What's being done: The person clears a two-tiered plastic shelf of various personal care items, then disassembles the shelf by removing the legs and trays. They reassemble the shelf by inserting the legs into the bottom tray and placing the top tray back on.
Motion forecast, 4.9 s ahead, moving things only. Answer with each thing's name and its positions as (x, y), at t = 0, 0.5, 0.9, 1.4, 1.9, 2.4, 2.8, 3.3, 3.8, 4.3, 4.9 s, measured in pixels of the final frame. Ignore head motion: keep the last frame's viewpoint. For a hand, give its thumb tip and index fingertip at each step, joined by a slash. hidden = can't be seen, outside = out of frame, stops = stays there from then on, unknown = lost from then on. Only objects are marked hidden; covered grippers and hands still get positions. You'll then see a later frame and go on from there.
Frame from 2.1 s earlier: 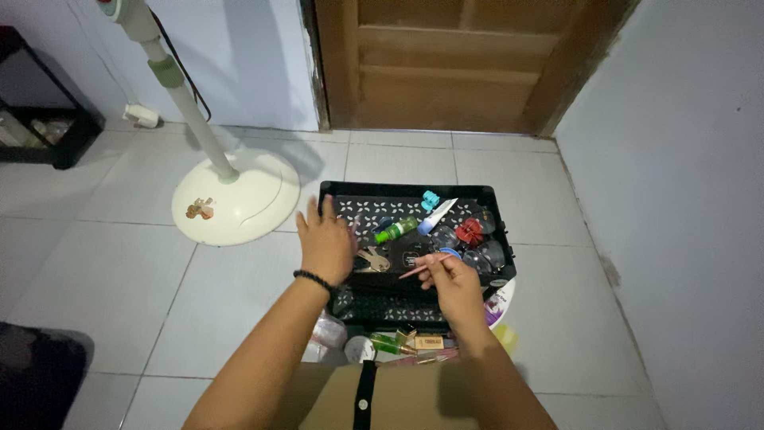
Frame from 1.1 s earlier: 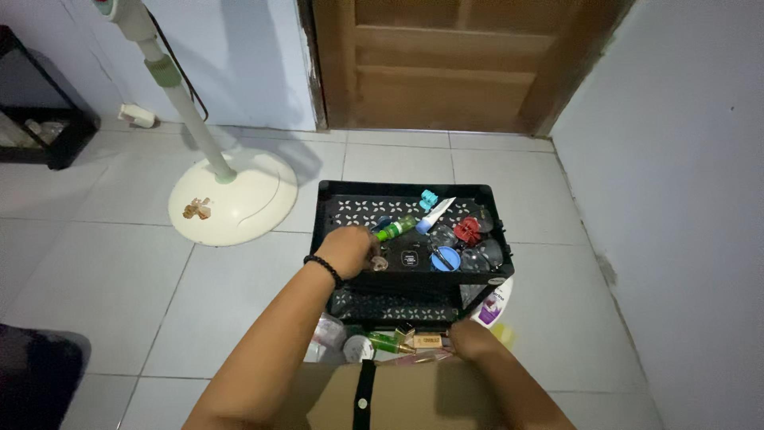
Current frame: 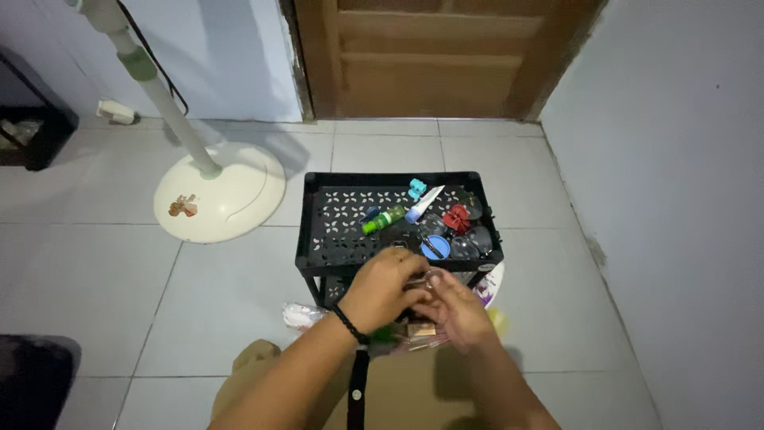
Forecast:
black square compact: (399, 242) (397, 253) (397, 249) (396, 249) (392, 241) (385, 232) (399, 242) (418, 327) (420, 334) (429, 339) (435, 336)
thin black hair clip: (431, 245) (431, 245) (431, 245) (431, 245) (431, 245) (435, 217) (409, 233) hidden hidden hidden hidden
left hand: (424, 290)/(422, 271) (396, 258)/(395, 245) (391, 257)/(385, 232) (395, 260)/(388, 231) (389, 246)/(379, 223) (386, 240)/(377, 215) (388, 251)/(388, 217) (400, 279)/(404, 261) (398, 278)/(398, 266) (404, 281)/(398, 266) (386, 236)/(384, 207)
right hand: (434, 277)/(418, 272) (479, 329)/(480, 330) (468, 331)/(468, 332) (473, 319)/(473, 314) (456, 247)/(455, 239) (434, 225)/(436, 216) (408, 251)/(415, 231) (426, 334)/(420, 312) (427, 327)/(415, 312) (426, 328)/(431, 321) (413, 255)/(415, 247)

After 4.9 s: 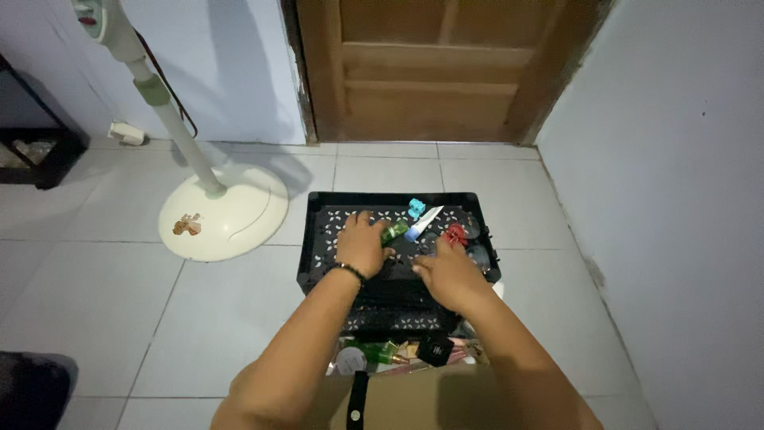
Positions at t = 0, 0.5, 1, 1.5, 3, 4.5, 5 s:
round blue-lidded jar: (437, 259) (440, 252) (437, 331) (420, 350) (430, 360) stops
green spray bottle: (393, 232) (390, 228) (421, 310) hidden hidden hidden hidden
white and blue tube: (423, 222) (423, 222) (423, 222) (423, 222) (424, 209) (465, 350) hidden
red claw clip: (456, 234) (456, 234) (456, 234) (456, 234) (442, 237) (498, 331) (487, 338)
black-framed eyeglasses: (479, 256) (479, 256) (479, 256) (479, 256) hidden (491, 353) (478, 354)
thin-framed eyeglasses: (434, 245) (434, 245) (434, 245) (434, 245) (431, 243) (484, 346) hidden
left hand: (389, 252)/(387, 224) (382, 239)/(382, 224) (413, 326)/(416, 298) (388, 369)/(384, 357) (411, 240)/(423, 214) (461, 360)/(464, 348) (465, 351)/(476, 342)
right hand: (416, 271)/(417, 263) (445, 243)/(430, 238) (423, 317)/(415, 295) (411, 360)/(408, 347) (441, 255)/(444, 229) (482, 341)/(489, 328) (471, 354)/(486, 329)

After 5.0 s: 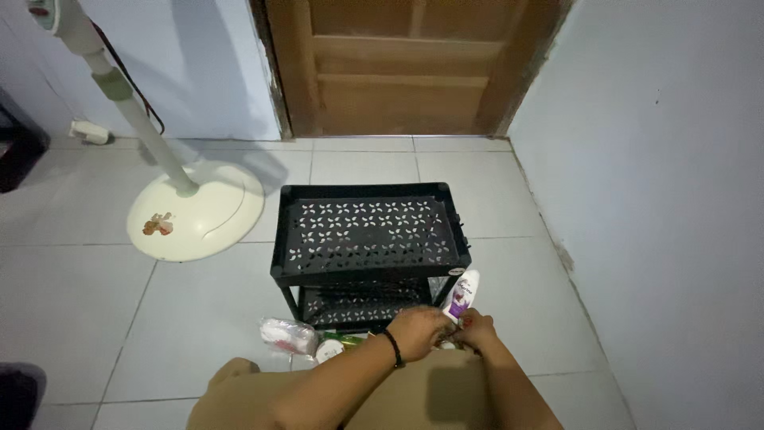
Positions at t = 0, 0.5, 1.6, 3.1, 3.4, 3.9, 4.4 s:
black-framed eyeglasses: (454, 339) hidden (490, 336) stops
black perforated tray with hooks: (369, 233) (370, 231) (367, 235) (360, 234) (372, 243) (379, 245) (360, 239)
left hand: (439, 336)/(450, 327) (441, 282)/(443, 268) (417, 274)/(422, 249) (273, 248)/(274, 237) (289, 226)/(293, 214) (287, 218)/(292, 229) (253, 202)/(271, 197)
right hand: (447, 340)/(462, 316) (452, 339)/(448, 333) (465, 272)/(451, 273) (308, 287)/(312, 285) (314, 234)/(317, 234) (316, 190)/(312, 188) (386, 182)/(380, 170)

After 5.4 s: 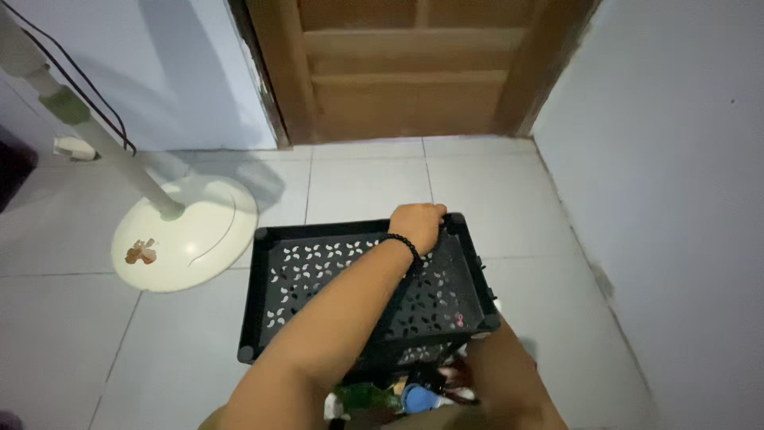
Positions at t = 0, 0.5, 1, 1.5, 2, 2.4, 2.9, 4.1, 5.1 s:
black perforated tray with hooks: (368, 289) (376, 274) (337, 288) (324, 315) (333, 326) (274, 320) (158, 288) (139, 357) outside
bunch of black rods: hidden hidden hidden hidden hidden hidden (306, 399) (306, 399) (351, 329)
thin silver chain: hidden hidden hidden hidden hidden hidden (363, 273) hidden (184, 350)
left hand: (437, 219)/(438, 219) (449, 202)/(455, 198) (429, 216)/(431, 215) (410, 244)/(420, 223) (177, 320)/(122, 261) (94, 373)/(124, 338) outside/(11, 399) outside outside
right hand: (445, 233)/(435, 231) (453, 232)/(438, 233) (499, 253)/(465, 249) (448, 326)/(453, 275) (485, 340)/(474, 287) (463, 302)/(431, 265) (380, 348)/(373, 351) (386, 362)/(376, 354) (366, 357)/(366, 311)

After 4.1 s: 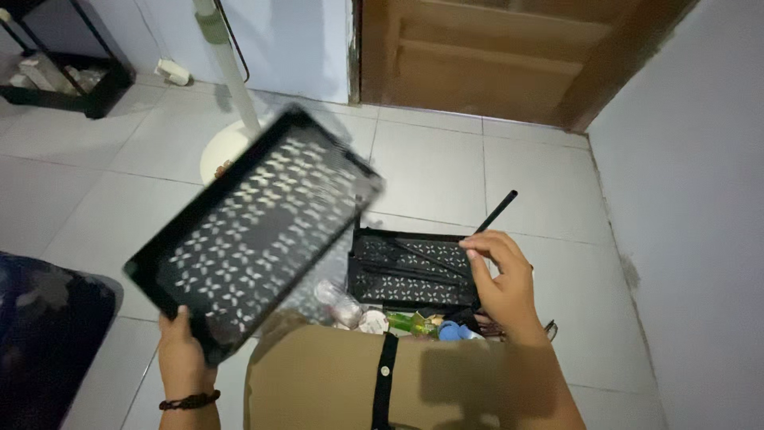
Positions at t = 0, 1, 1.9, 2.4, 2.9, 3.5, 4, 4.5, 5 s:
black perforated tray with hooks: (257, 233) (230, 304) (247, 290) stops
black perforated tray with legs: (412, 270) (412, 270) (412, 270) (416, 260) (417, 258) (420, 254) (414, 256) (399, 257) (390, 255)
bunch of black rods: (412, 265) (406, 256) (413, 221) (599, 234) (552, 291) (546, 284) (580, 229) stops
black shelf leg: (502, 278) (502, 278) (502, 278) (499, 281) (503, 274) (507, 253) (495, 252) (479, 245) (464, 250)
black shelf leg: (495, 213) (495, 213) (495, 213) (490, 211) (492, 207) (490, 196) (487, 199) (482, 211) (481, 195)
left hand: (181, 310)/(173, 296) (203, 354)/(185, 372) (310, 276)/(289, 246) (353, 264)/(352, 261) (358, 258)/(355, 257) (355, 245)/(355, 244) (346, 243)/(345, 237) (419, 282)/(380, 285) (412, 284)/(415, 291)
right hand: (471, 253)/(465, 245) (413, 285)/(418, 248) (421, 262)/(429, 241) (563, 281)/(569, 284) (530, 317)/(549, 313) (515, 309)/(532, 308) (493, 248)/(485, 259) (476, 244)/(468, 252) (458, 246)/(454, 255)

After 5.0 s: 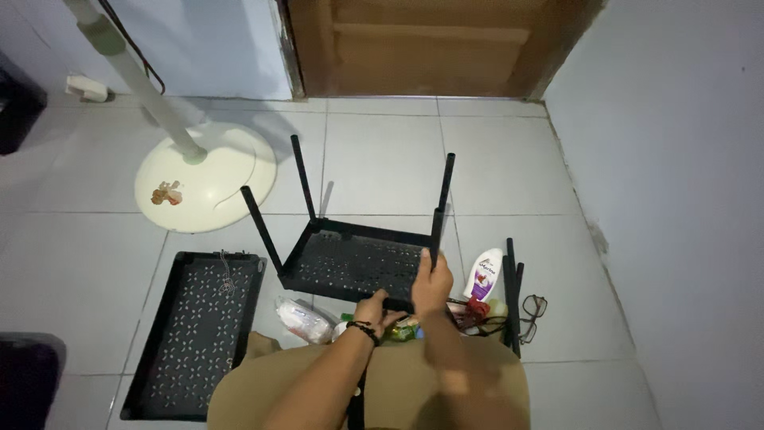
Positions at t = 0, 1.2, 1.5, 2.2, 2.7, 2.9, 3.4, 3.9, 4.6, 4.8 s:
black perforated tray with legs: (358, 264) (344, 255) (350, 255) (340, 236) (316, 250) (316, 247) (328, 244) (341, 248) (379, 253) (376, 245)
black shelf leg: (434, 248) (423, 240) (419, 233) (496, 220) (442, 285) (440, 284) (517, 272) hidden hidden hidden
black shelf leg: (446, 185) (421, 171) (425, 163) (455, 174) (392, 162) (394, 159) (419, 167) (431, 177) (477, 195) (480, 182)
left hand: (385, 292)/(391, 298) (373, 284)/(380, 288) (375, 281)/(382, 289) (372, 282)/(360, 281) (354, 277)/(347, 282) (353, 275)/(349, 279) (364, 279)/(361, 280) (370, 282)/(366, 280) (383, 296)/(384, 290) (384, 289)/(396, 279)
right hand: (424, 252)/(421, 261) (419, 256)/(416, 256) (421, 238)/(420, 263) (493, 220)/(475, 246) (425, 277)/(423, 268) (428, 276)/(425, 269) (498, 296)/(528, 282) (481, 246)/(493, 234) (477, 193)/(469, 221) (482, 193)/(466, 201)

